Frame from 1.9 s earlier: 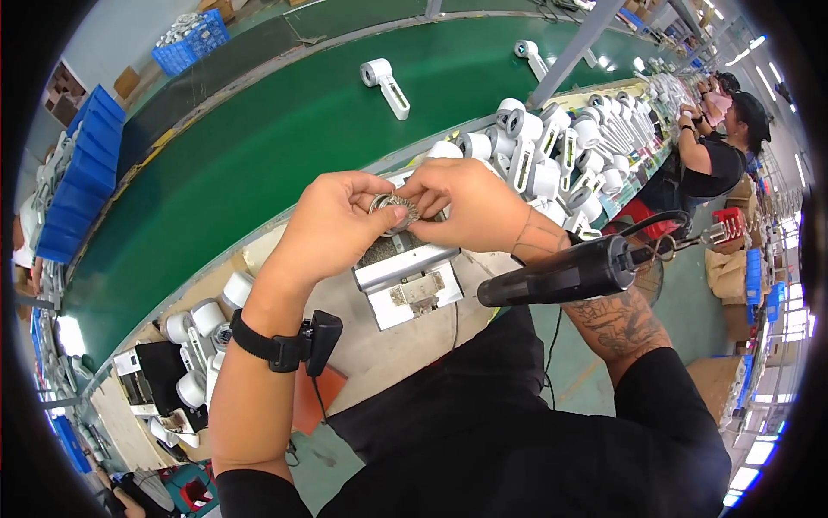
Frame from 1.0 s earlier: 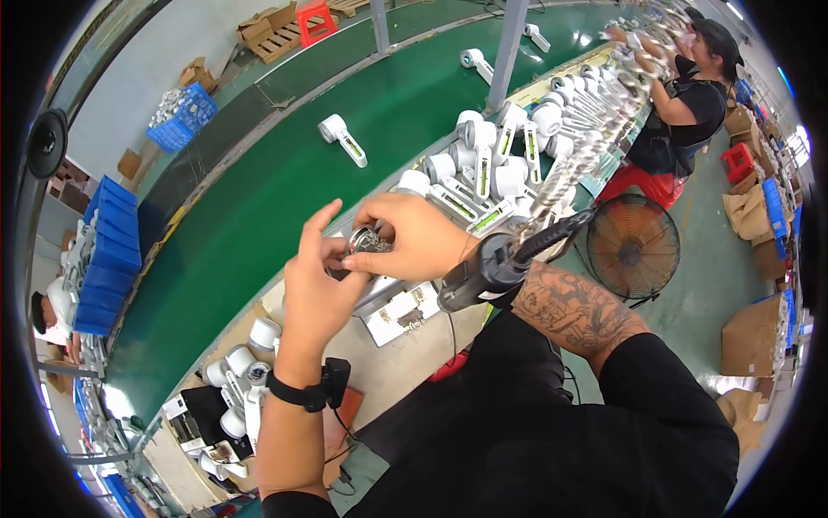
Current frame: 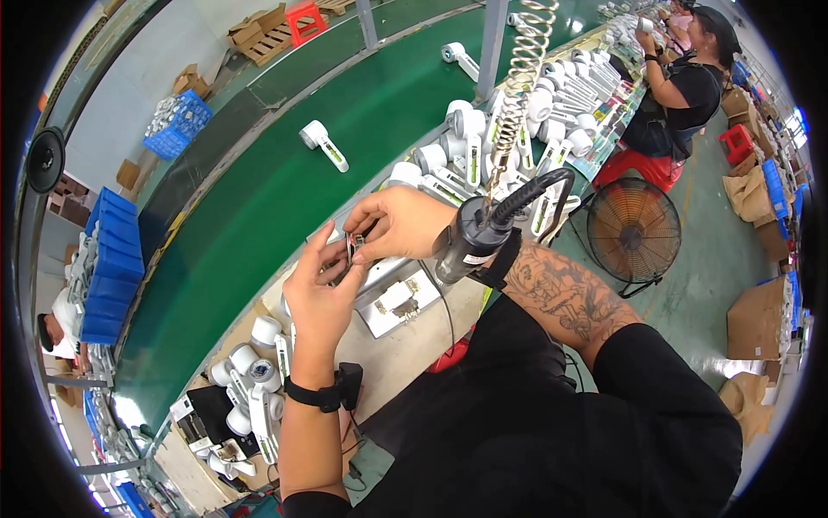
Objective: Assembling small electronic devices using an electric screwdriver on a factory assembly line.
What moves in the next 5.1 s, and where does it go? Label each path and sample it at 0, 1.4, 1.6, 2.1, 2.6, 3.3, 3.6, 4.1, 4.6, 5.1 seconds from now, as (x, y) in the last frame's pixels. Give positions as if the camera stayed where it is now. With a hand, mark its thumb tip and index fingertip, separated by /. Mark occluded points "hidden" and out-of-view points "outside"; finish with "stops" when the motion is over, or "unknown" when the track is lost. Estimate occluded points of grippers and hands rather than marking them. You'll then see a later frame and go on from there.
small round speaker magnet: (353, 246) (344, 247) (346, 247) (338, 239) (324, 240) (335, 238) (333, 239) (329, 241) (336, 242) (337, 237)
left hand: (364, 263)/(335, 224) (336, 248)/(329, 230) (339, 250)/(332, 235) (337, 240)/(329, 227) (321, 242)/(311, 231) (332, 240)/(320, 229) (322, 239)/(315, 230) (319, 242)/(313, 232) (327, 241)/(322, 231) (326, 237)/(322, 226)
right hand: (365, 261)/(355, 231) (350, 271)/(329, 233) (358, 264)/(341, 237) (364, 251)/(357, 241) (363, 256)/(360, 226) (375, 245)/(378, 234) (361, 244)/(359, 229) (374, 236)/(372, 223) stops

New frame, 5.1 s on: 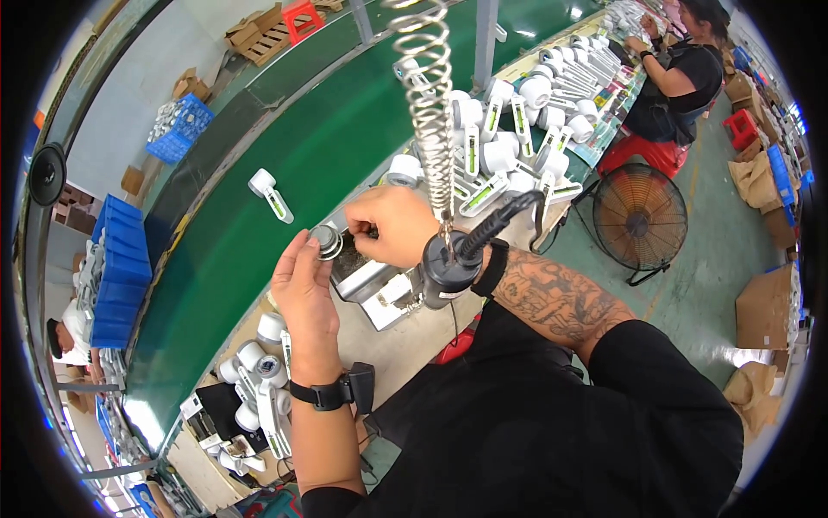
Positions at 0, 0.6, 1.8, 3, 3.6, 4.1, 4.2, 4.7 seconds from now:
small round speaker magnet: (326, 242) (331, 242) (438, 195) (365, 206) (424, 283) (419, 227) (386, 211) (391, 222)
gray screw feeder machine: (374, 273) (374, 273) (374, 273) (354, 315) (351, 316) (354, 314) (354, 312) (364, 307)
left hand: (315, 243)/(311, 232) (320, 244)/(315, 232) (392, 262)/(368, 193) (361, 334)/(331, 272) (357, 339)/(327, 281) (358, 340)/(331, 297) (361, 340)/(335, 304) (371, 338)/(346, 308)
right hand: (361, 241)/(357, 229) (364, 242)/(349, 216) (452, 203)/(446, 191) (383, 219)/(381, 213) (453, 297)/(442, 292) (443, 244)/(436, 237) (411, 230)/(405, 222) (412, 237)/(399, 226)

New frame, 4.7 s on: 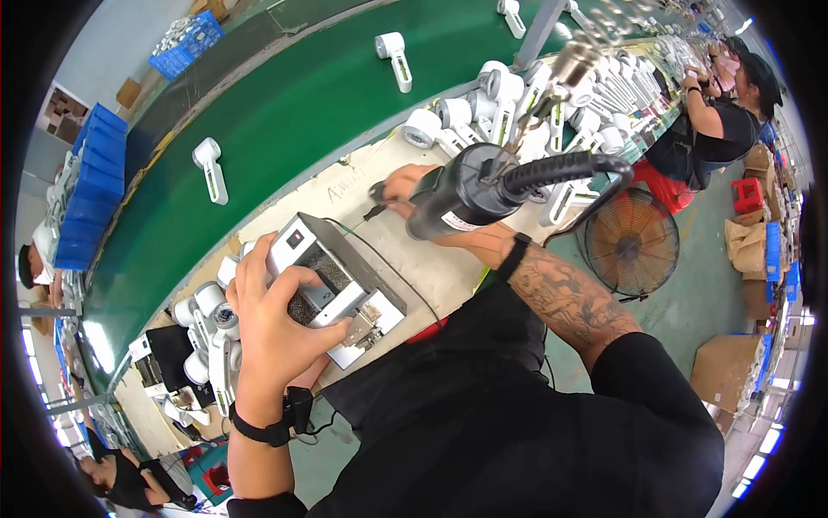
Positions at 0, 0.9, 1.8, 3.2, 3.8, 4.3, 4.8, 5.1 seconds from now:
small round speaker magnet: (380, 193) (467, 119) (342, 134) (358, 159) (344, 161) (437, 171) hidden hidden
gray screw feeder machine: (331, 287) (378, 200) (368, 200) stops
left hand: (334, 328)/(310, 293) (376, 226)/(368, 182) (330, 130)/(335, 145) (352, 174)/(348, 180) (323, 174)/(322, 171) unknown
right hand: (401, 216)/(389, 200) (482, 139)/(484, 134) (350, 153)/(344, 119) (379, 156)/(380, 159) (352, 184)/(347, 144) (434, 189)/(434, 173) (447, 178)/(438, 166) (450, 175)/(453, 159)

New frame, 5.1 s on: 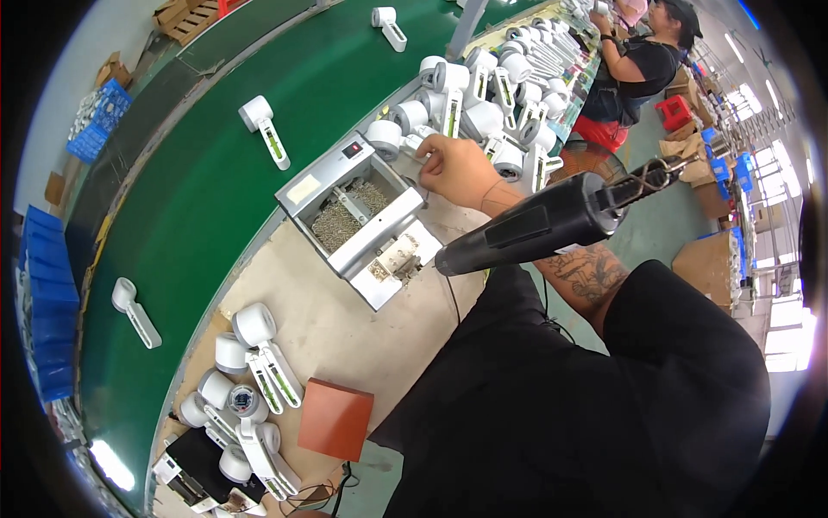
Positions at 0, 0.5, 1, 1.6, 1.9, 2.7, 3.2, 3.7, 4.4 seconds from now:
black electric screwdriver: (530, 227) (530, 227) (605, 273) (590, 240) (589, 222) (561, 230) (568, 225) (516, 240) (516, 240)
white handheld fan housing: (133, 308) (133, 308) (126, 321) (210, 159) (196, 182) (268, 326) (278, 341) stops
white handheld fan housing: (265, 128) (265, 128) (265, 128) (244, 147) (223, 167) (300, 320) stops
left hand: (112, 386)/(77, 371) (86, 337)/(72, 323) (135, 320)/(132, 330) (248, 153)/(221, 166) (240, 191)/(206, 195) (333, 343)/(285, 341) unknown
right hand: (430, 178)/(427, 161) (405, 176)/(392, 134) (669, 326)/(605, 264) (603, 262)/(581, 227) (599, 246)/(581, 211) (578, 284)/(552, 243) (564, 283)/(541, 250) (589, 342)/(565, 308) unknown

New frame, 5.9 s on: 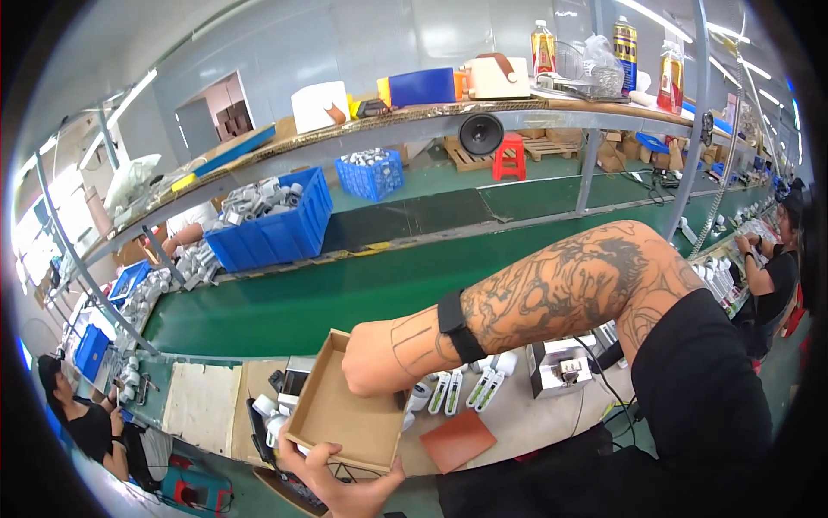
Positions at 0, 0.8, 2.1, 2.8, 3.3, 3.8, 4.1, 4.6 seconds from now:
shallow cardboard box: (349, 404) (351, 375) (473, 430) (504, 401) stops
larger black round speaker: (480, 133) (480, 133) (484, 154) (554, 326) (549, 320) (550, 323) stops
left hand: (391, 464)/(336, 448) (390, 444)/(352, 445) (476, 483)/(434, 451) (503, 447)/(469, 414) stops
right hand: (393, 376)/(387, 375) (416, 354)/(414, 345) (497, 190)/(494, 158) (563, 329)/(562, 326) (554, 323)/(560, 324) (554, 326)/(556, 322) (555, 327)/(556, 326) (555, 338)/(557, 323)

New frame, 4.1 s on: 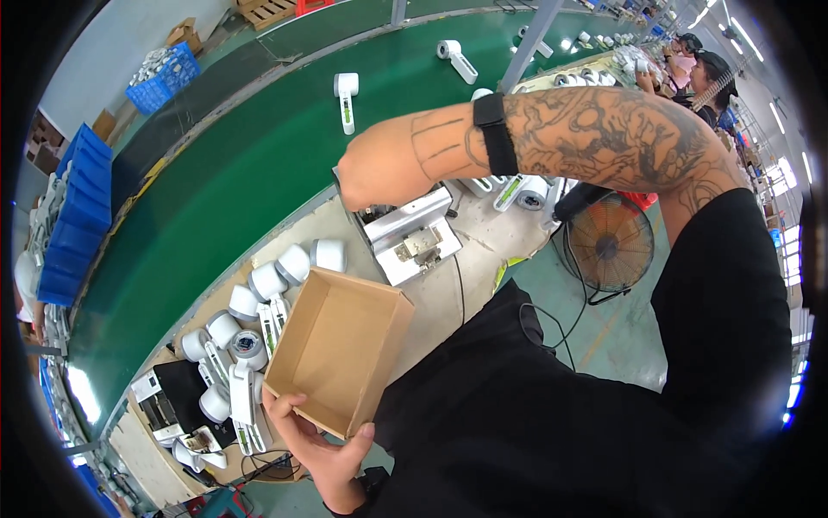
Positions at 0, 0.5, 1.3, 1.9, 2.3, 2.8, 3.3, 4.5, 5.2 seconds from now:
shallow cardboard box: (338, 350) (337, 352) (336, 355) (341, 353) (353, 338) (341, 345) (344, 337) (321, 338) (322, 335)
larger black round speaker: (366, 198) (370, 201) (370, 193) (361, 195) (375, 187) (346, 2) hidden (295, 181) (295, 181)
left hand: (371, 427)/(302, 399) (373, 429)/(301, 400) (372, 432)/(300, 405) (379, 431)/(306, 403) (387, 418)/(316, 386) (382, 422)/(308, 395) (379, 417)/(304, 383) (360, 415)/(286, 387) (361, 411)/(290, 384)
right hand: (377, 198)/(377, 195) (380, 220)/(377, 189) (394, 219)/(388, 201) (388, 207)/(388, 193) (398, 193)/(397, 185) outside outside (450, 170)/(457, 168) (384, 205)/(385, 204)

